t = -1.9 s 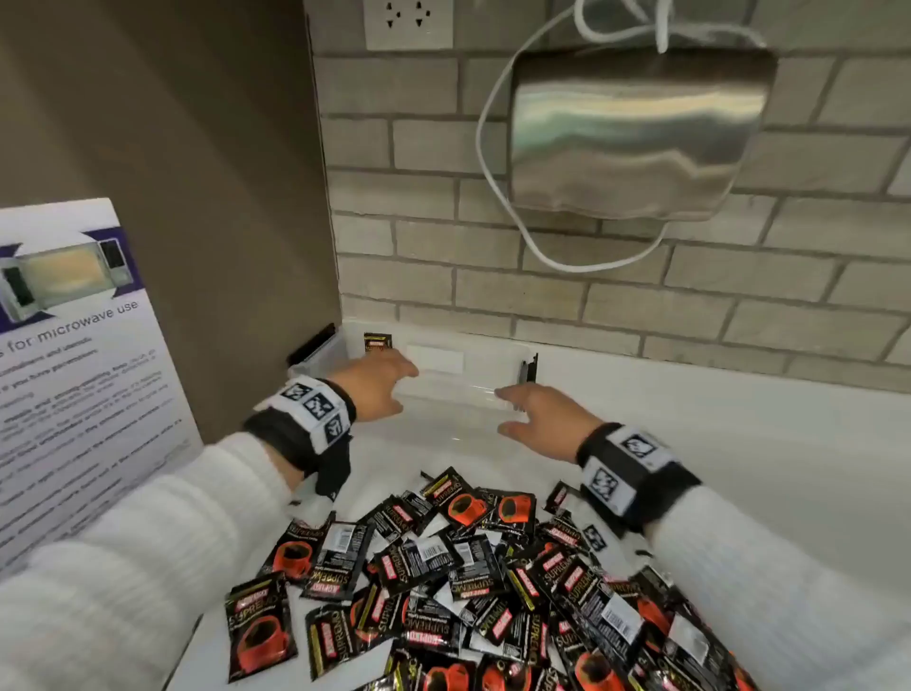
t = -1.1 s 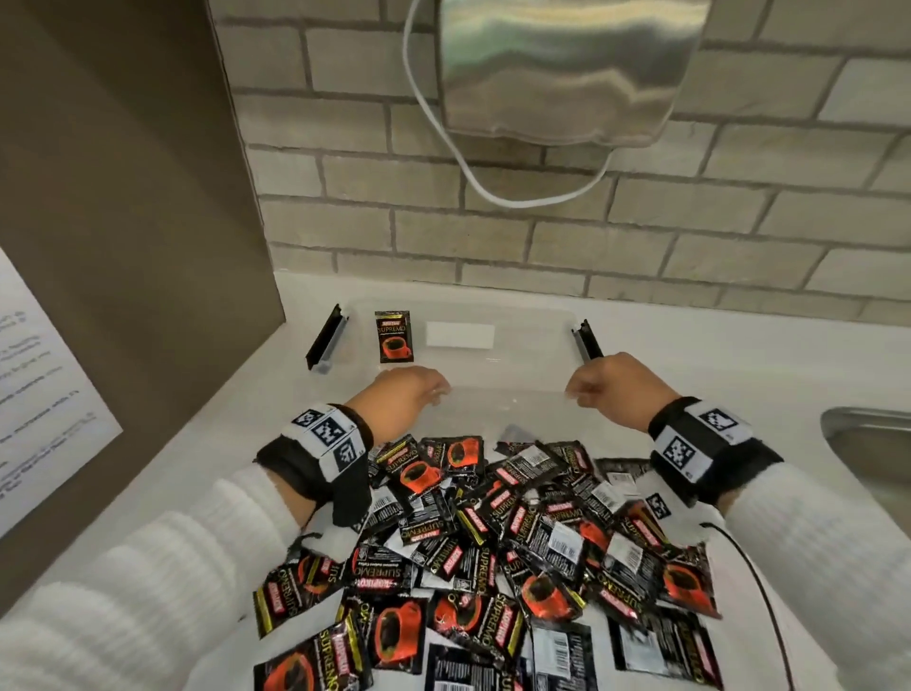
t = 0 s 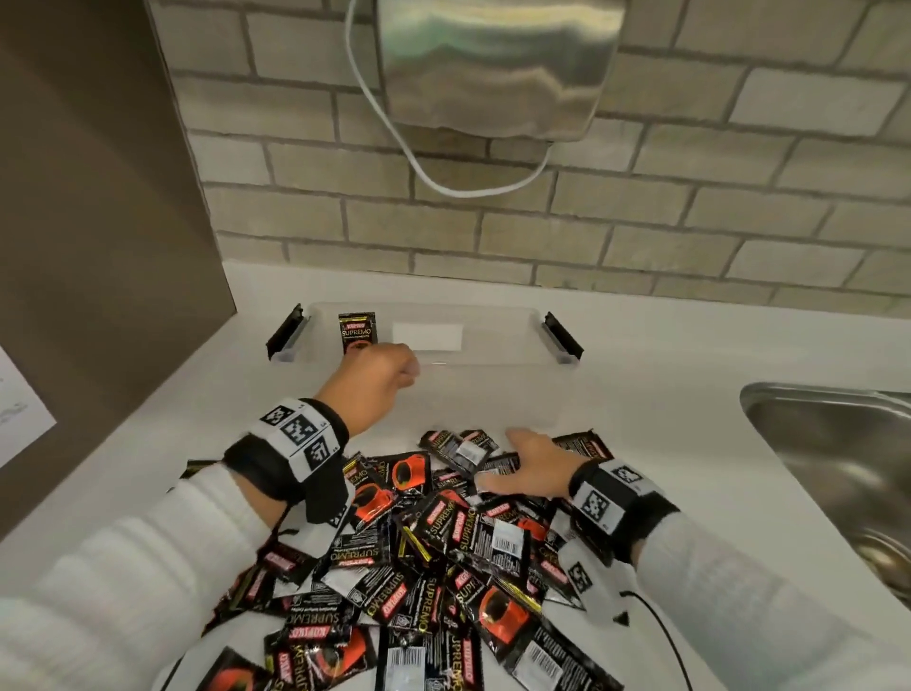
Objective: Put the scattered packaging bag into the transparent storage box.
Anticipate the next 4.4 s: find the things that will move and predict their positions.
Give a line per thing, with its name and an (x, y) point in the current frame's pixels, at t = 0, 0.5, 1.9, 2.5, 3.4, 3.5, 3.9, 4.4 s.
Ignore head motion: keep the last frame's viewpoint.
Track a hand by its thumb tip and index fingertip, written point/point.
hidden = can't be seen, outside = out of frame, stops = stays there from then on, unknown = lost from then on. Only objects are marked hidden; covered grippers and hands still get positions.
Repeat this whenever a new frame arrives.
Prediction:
black coffee sachet: hidden (493, 495) (460, 469) (448, 404) hidden hidden hidden hidden
bunch of black coffee sachets: hidden hidden (391, 500) (415, 491) (440, 369) (426, 378) stops
black coffee sachet: hidden hidden hidden hidden (482, 477) (487, 469) (481, 317) hidden
left hand: (403, 375)/(411, 375) (402, 382)/(407, 382) (403, 453)/(424, 442) (419, 508)/(436, 481) (440, 371)/(440, 335) (440, 375)/(431, 329) (412, 397)/(427, 391) (422, 397)/(425, 408)
right hand: (476, 482)/(503, 434) (489, 524)/(475, 465) (470, 472)/(466, 473) (468, 381)/(455, 356) (495, 482)/(474, 477) (493, 474)/(480, 477) (487, 310)/(482, 294) (613, 385)/(616, 371)

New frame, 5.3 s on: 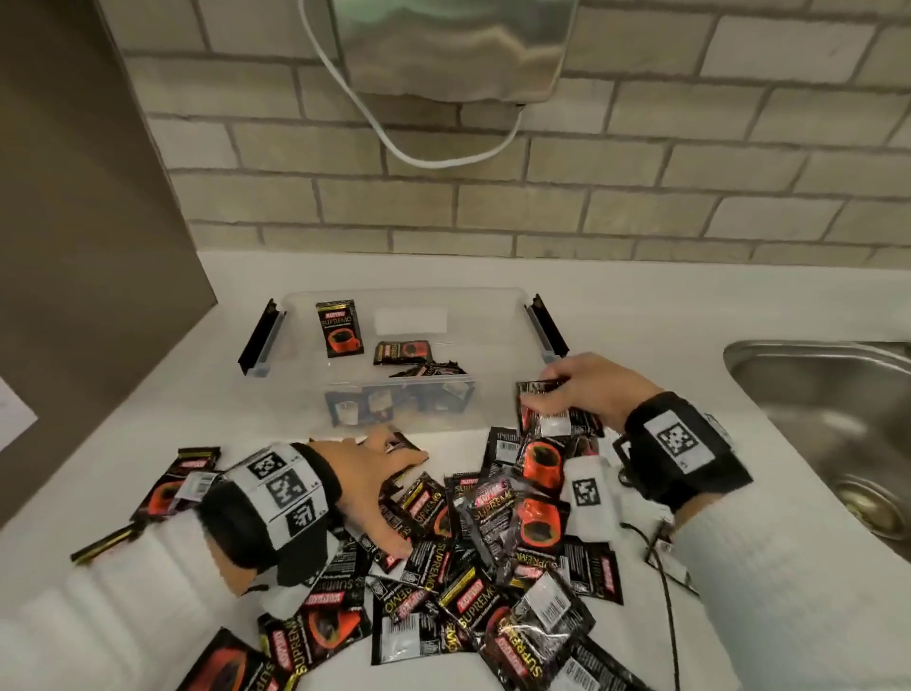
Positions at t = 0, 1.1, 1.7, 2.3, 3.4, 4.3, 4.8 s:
black coffee sachet: (228, 667) (228, 667) (228, 667) (228, 667) (228, 667) (278, 621) (325, 571)
black coffee sachet: (399, 453) (421, 426) hidden hidden hidden hidden hidden
bunch of black coffee sachets: hidden hidden (456, 544) (442, 523) (450, 294) hidden hidden
bunch of black coffee sachets: hidden hidden hidden hidden (299, 537) (224, 518) (279, 502)
left hand: (404, 554)/(426, 453) (415, 408)/(414, 407) (425, 351)/(431, 309) (414, 577)/(434, 475) (423, 320)/(391, 282) (221, 582)/(217, 469) (292, 548)/(270, 468)
right hand: (517, 405)/(528, 395) (534, 334)/(515, 309) (463, 388)/(448, 371) (480, 573)/(433, 475) (485, 276)/(496, 275) (293, 654)/(254, 655) (308, 589)/(337, 458)

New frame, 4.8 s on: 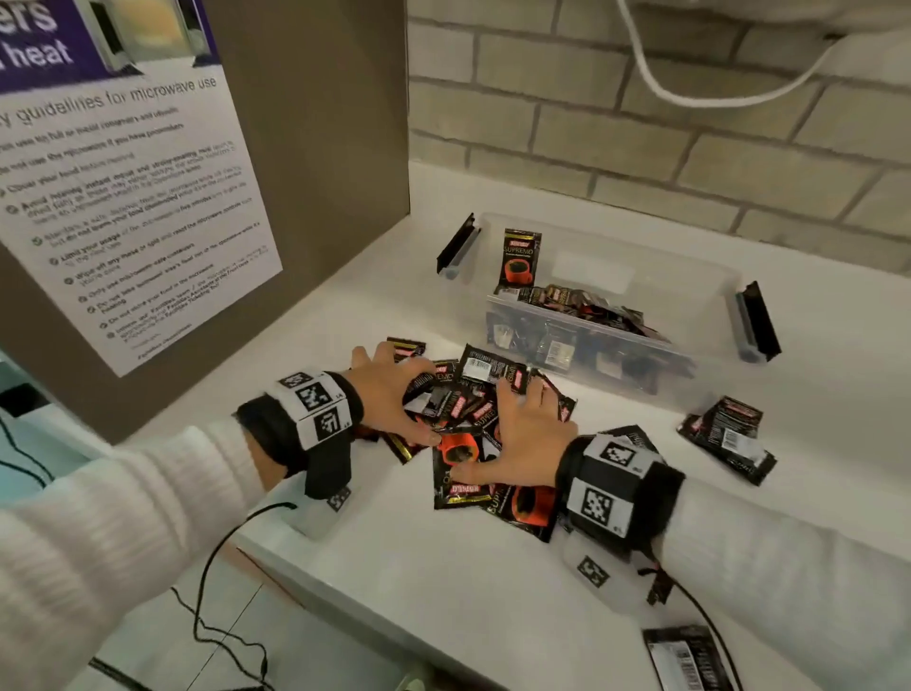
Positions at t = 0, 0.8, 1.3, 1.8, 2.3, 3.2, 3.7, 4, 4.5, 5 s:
bunch of black coffee sachets: (434, 399) (485, 336) (609, 244) hidden hidden hidden hidden hidden hidden hidden
bunch of black coffee sachets: hidden (525, 394) (583, 372) (657, 226) hidden hidden hidden hidden hidden hidden
bunch of black coffee sachets: hidden hidden hidden hidden (553, 483) (544, 427) (583, 406) (670, 249) hidden hidden
bunch of black coffee sachets: hidden hidden hidden (496, 385) (489, 379) (496, 410) (503, 410) (501, 418) (516, 351) (558, 228)
left hand: (442, 440)/(435, 368) (481, 347)/(522, 319) (655, 256)/(647, 216) (522, 297)/(550, 298) (476, 436)/(501, 339) (511, 439)/(531, 382) (486, 448)/(517, 390) (487, 431)/(522, 410) (499, 360)/(523, 351) (566, 230)/(560, 217)
right hand: (450, 478)/(493, 380) (543, 401)/(525, 368) (592, 379)/(572, 365) (673, 227)/(683, 215) (536, 478)/(534, 393) (525, 452)/(537, 396) (572, 424)/(558, 385) (641, 240)/(666, 205) (609, 274)/(605, 268) (481, 453)/(448, 415)

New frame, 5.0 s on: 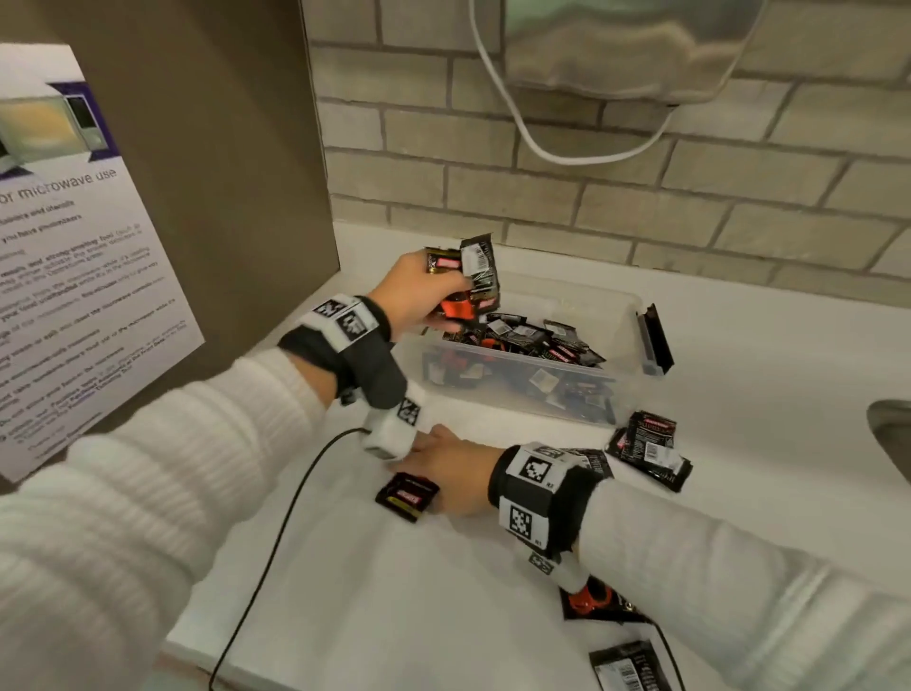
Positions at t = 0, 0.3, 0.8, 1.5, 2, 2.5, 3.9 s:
black coffee sachet: (629, 667) (629, 667) (629, 667) (629, 576) (617, 513) (600, 500) hidden
bunch of black coffee sachets: (467, 279) (503, 323) hidden hidden hidden hidden hidden
black coffee sachet: (408, 493) (458, 426) hidden hidden hidden hidden hidden
black coffee sachet: (786, 629) (786, 629) (786, 629) (786, 629) (769, 652) (697, 570) (661, 471)
small stack of black coffee sachets: (649, 449) (649, 449) (649, 449) (649, 449) (649, 449) (649, 449) (664, 433)
left hand: (473, 281)/(468, 269) (488, 309)/(480, 312) (513, 365)/(514, 343) (641, 576)/(671, 506) (609, 533)/(622, 488) (594, 509)/(611, 474) (481, 361)/(479, 361)
right hand: (423, 502)/(387, 469) (453, 431)/(443, 415) (581, 333)/(591, 290) (738, 514)/(735, 513) (723, 609)/(776, 600) (650, 550)/(678, 494) (633, 452)/(650, 440)

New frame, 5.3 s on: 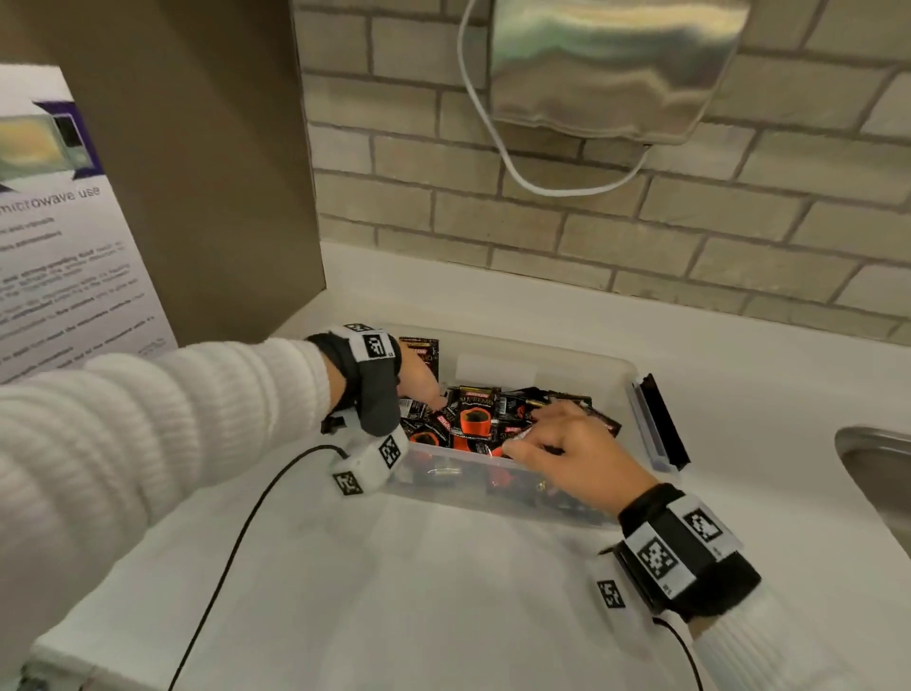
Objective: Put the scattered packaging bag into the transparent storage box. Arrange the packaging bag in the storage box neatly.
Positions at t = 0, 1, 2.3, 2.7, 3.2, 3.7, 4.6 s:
transparent storage box with black latches: (505, 425) (505, 425) (505, 425) (487, 422) stops
handful of black and red coffee sachets: hidden hidden (566, 402) (554, 410) (550, 413) (602, 339) (442, 362)
left hand: (443, 404)/(417, 394) (471, 388)/(440, 393) (396, 310)/(389, 301) (381, 362)/(372, 324) (461, 393)/(471, 387) (484, 466)/(508, 455) (423, 345)/(440, 339)
right hand: (505, 443)/(512, 461) (572, 415)/(562, 422) (567, 402)/(578, 387) (563, 418)/(586, 387) (569, 428)/(564, 395) (615, 342)/(622, 265) (452, 355)/(472, 361)

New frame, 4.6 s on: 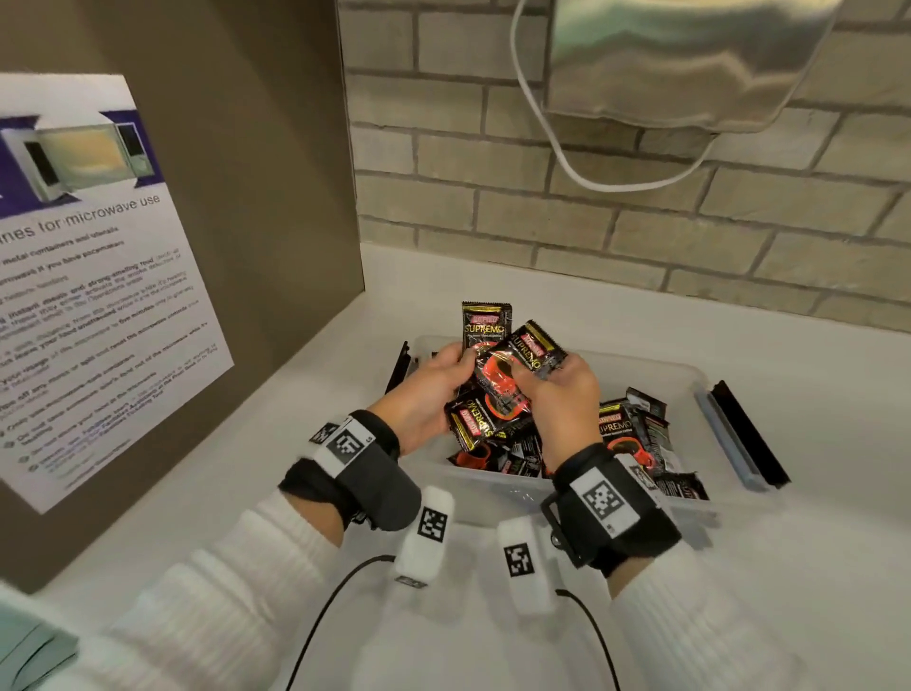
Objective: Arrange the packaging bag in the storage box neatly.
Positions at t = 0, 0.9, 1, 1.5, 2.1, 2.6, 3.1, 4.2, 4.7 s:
handful of black and red coffee sachets: (498, 370) (476, 352) (474, 351) (472, 354) (496, 355) (477, 356) (489, 358) (506, 370) (500, 372)
left hand: (479, 353)/(495, 346) (442, 333)/(446, 334) (444, 333)/(445, 335) (453, 338)/(452, 335) (433, 335)/(441, 327) (437, 335)/(451, 330) (449, 325)/(472, 350) (500, 394)/(513, 379) (479, 382)/(502, 372)
right hand: (508, 363)/(530, 369) (510, 364)/(514, 390) (511, 370)/(509, 392) (509, 374)/(506, 378) (572, 369)/(555, 363) (524, 368)/(511, 368) (533, 358)/(523, 350) (540, 363)/(528, 361) (532, 363)/(520, 362)

